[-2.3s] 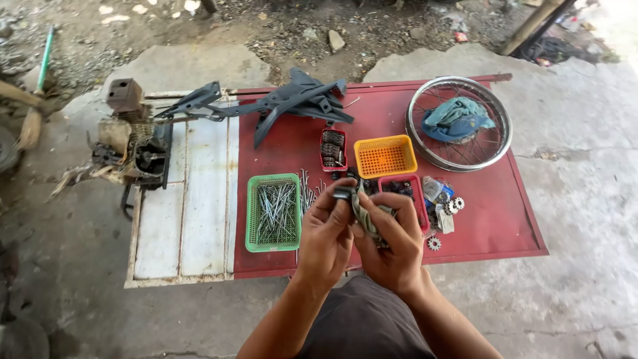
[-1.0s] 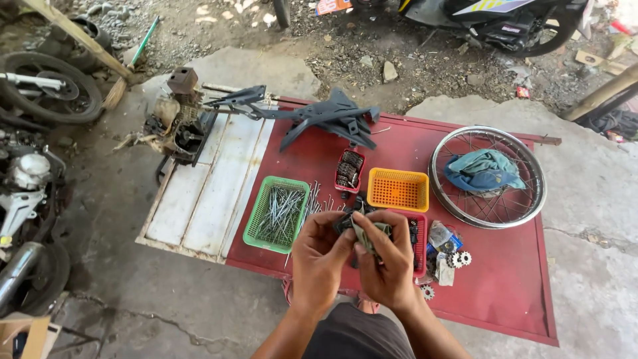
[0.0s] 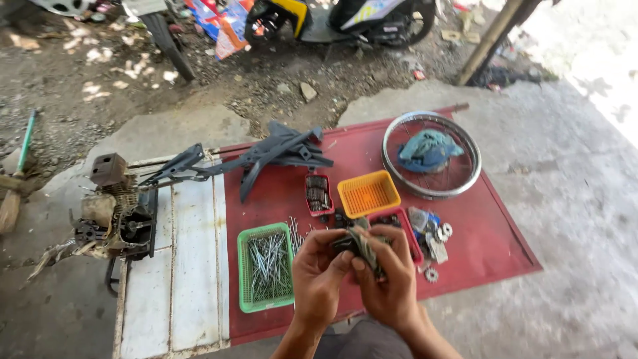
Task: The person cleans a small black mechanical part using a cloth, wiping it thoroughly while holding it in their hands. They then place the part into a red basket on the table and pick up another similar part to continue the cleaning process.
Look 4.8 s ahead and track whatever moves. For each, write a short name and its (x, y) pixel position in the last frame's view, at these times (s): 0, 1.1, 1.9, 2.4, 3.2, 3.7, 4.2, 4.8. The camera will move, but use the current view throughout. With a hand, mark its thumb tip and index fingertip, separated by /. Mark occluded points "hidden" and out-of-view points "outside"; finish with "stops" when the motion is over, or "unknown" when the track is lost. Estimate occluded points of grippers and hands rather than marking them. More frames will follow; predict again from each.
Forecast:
olive green cloth: (367, 249) (369, 255) (369, 259) (436, 237) (398, 248) (355, 262) (398, 268) (446, 272)
small black mechanical part: (345, 244) (340, 248) (341, 236) (391, 240) (358, 241) (331, 248) (363, 247) (408, 268)
left hand: (351, 257)/(346, 236) (348, 257)/(339, 239) (342, 238)/(344, 228) (387, 246)/(383, 221) (348, 249)/(346, 238) (335, 253)/(333, 235) (366, 247)/(362, 241) (414, 273)/(402, 253)
right hand: (354, 258)/(356, 232) (359, 262)/(352, 240) (354, 260)/(354, 237) (426, 237)/(415, 219) (396, 256)/(387, 221) (343, 268)/(340, 235) (387, 276)/(378, 243) (442, 279)/(418, 254)

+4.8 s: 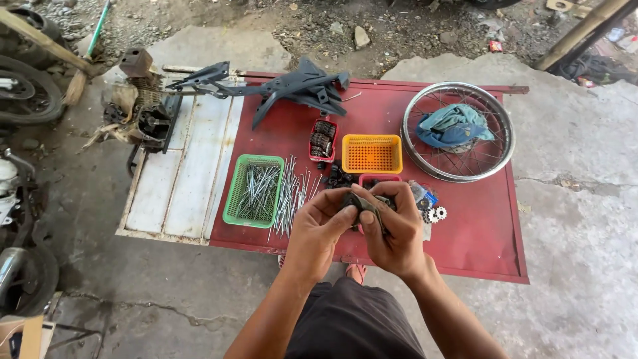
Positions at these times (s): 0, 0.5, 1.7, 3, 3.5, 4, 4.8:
olive green cloth: (371, 209) (316, 198) (325, 187) (323, 192) (302, 185) (340, 183) (372, 198)
small black mechanical part: (351, 204) (306, 184) (297, 164) (294, 178) (260, 164) (311, 179) (348, 205)
left hand: (353, 210)/(352, 191) (305, 188)/(308, 179) (291, 171)/(301, 147) (291, 188)/(302, 162) (257, 174)/(271, 145) (315, 191)/(321, 161) (353, 213)/(356, 186)
right hand: (364, 214)/(352, 186) (308, 207)/(307, 170) (316, 182)/(312, 172) (304, 188)/(303, 182) (292, 186)/(291, 180) (321, 185)/(325, 178) (356, 204)/(360, 199)

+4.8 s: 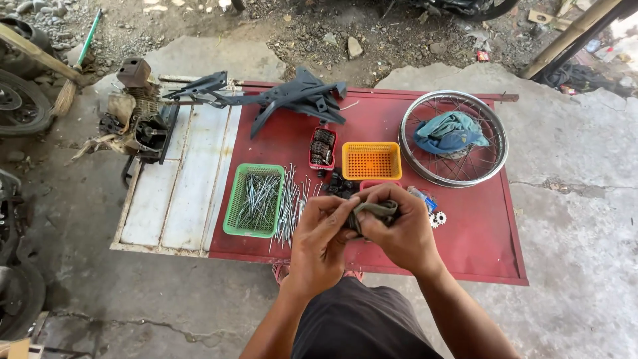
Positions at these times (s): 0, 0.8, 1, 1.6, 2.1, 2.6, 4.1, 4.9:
olive green cloth: (374, 211) (274, 213) (266, 211) (325, 213) (363, 217) (334, 210) (356, 236) (284, 253)
small black mechanical part: (352, 218) (249, 202) (254, 196) (310, 197) (341, 207) (310, 200) (326, 211) (269, 219)
left hand: (357, 227)/(360, 199) (249, 214)/(254, 184) (248, 210)/(258, 184) (309, 212)/(309, 186) (332, 205)/(344, 188) (302, 192)/(318, 184) (316, 216)/(326, 192) (252, 229)/(269, 201)
right hand: (358, 217)/(363, 212) (259, 217)/(259, 213) (251, 214)/(256, 208) (304, 213)/(310, 207) (345, 218)/(345, 197) (314, 208)/(316, 190) (348, 226)/(334, 229) (280, 236)/(281, 240)

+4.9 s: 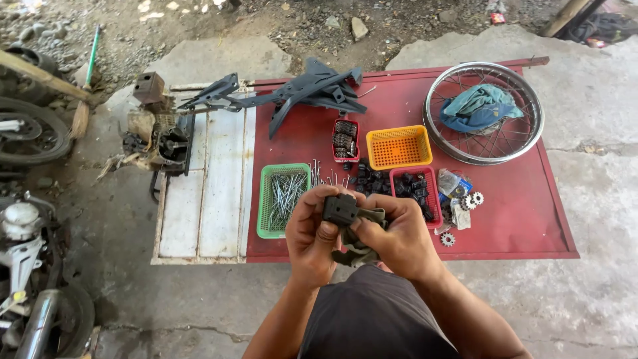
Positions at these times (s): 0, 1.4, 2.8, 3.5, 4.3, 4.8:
olive green cloth: (359, 242) (404, 232) (332, 211) (420, 210) (387, 205) (374, 207)
small black mechanical part: (340, 210) (387, 196) (324, 198) (393, 202) (372, 212) hidden
left hand: (326, 222)/(335, 191) (382, 207)/(381, 179) (322, 209)/(331, 188) (386, 204)/(387, 186) (378, 210)/(372, 202) (357, 205)/(348, 198)
right hand: (351, 225)/(354, 230) (395, 215)/(405, 221) (321, 199)/(323, 191) (402, 219)/(407, 181) (381, 205)/(386, 198) (372, 203)/(368, 205)

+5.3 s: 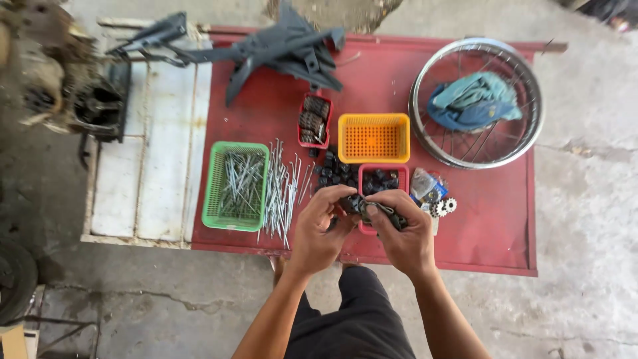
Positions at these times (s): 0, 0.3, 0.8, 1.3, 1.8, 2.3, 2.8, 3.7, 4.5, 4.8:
olive green cloth: (385, 213) (377, 248) (314, 265) (380, 269) (414, 310) (334, 304) (298, 335) (332, 309) (358, 339) (360, 305)
small black mechanical part: (352, 204) (336, 240) (263, 267) (326, 270) (354, 273) (279, 294) (269, 254) (288, 287) (312, 282) (312, 286)
left hand: (363, 216)/(356, 189) (345, 250)/(342, 220) (269, 274)/(274, 247) (340, 291)/(328, 244) (358, 285)/(342, 265) (292, 321)/(272, 279) (257, 259)/(258, 234) (283, 299)/(271, 269) (313, 299)/(309, 257) (316, 297)/(311, 260)
right hand: (369, 207)/(364, 201) (356, 250)/(349, 232) (296, 269)/(290, 246) (362, 274)/(354, 242) (391, 300)/(378, 287) (312, 297)/(299, 296) (306, 315)/(298, 304) (305, 318)/(301, 286) (333, 327)/(336, 316) (346, 298)/(341, 287)

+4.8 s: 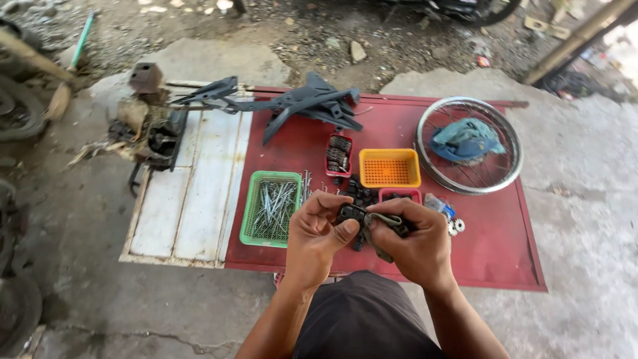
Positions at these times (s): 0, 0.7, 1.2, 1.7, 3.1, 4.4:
olive green cloth: (385, 227) (359, 232) (397, 230) (339, 230) (379, 228) (348, 231)
small black mechanical part: (352, 215) (327, 214) (360, 210) (304, 211) (341, 217) (325, 211)
left hand: (356, 219)/(351, 200) (333, 217)/(325, 198) (362, 222)/(353, 200) (305, 209)/(297, 197) (339, 227)/(336, 201) (322, 222)/(318, 203)
right hand: (374, 227)/(372, 214) (350, 228)/(348, 218) (375, 232)/(378, 222) (328, 227)/(325, 219) (359, 225)/(360, 213) (337, 224)/(334, 215)

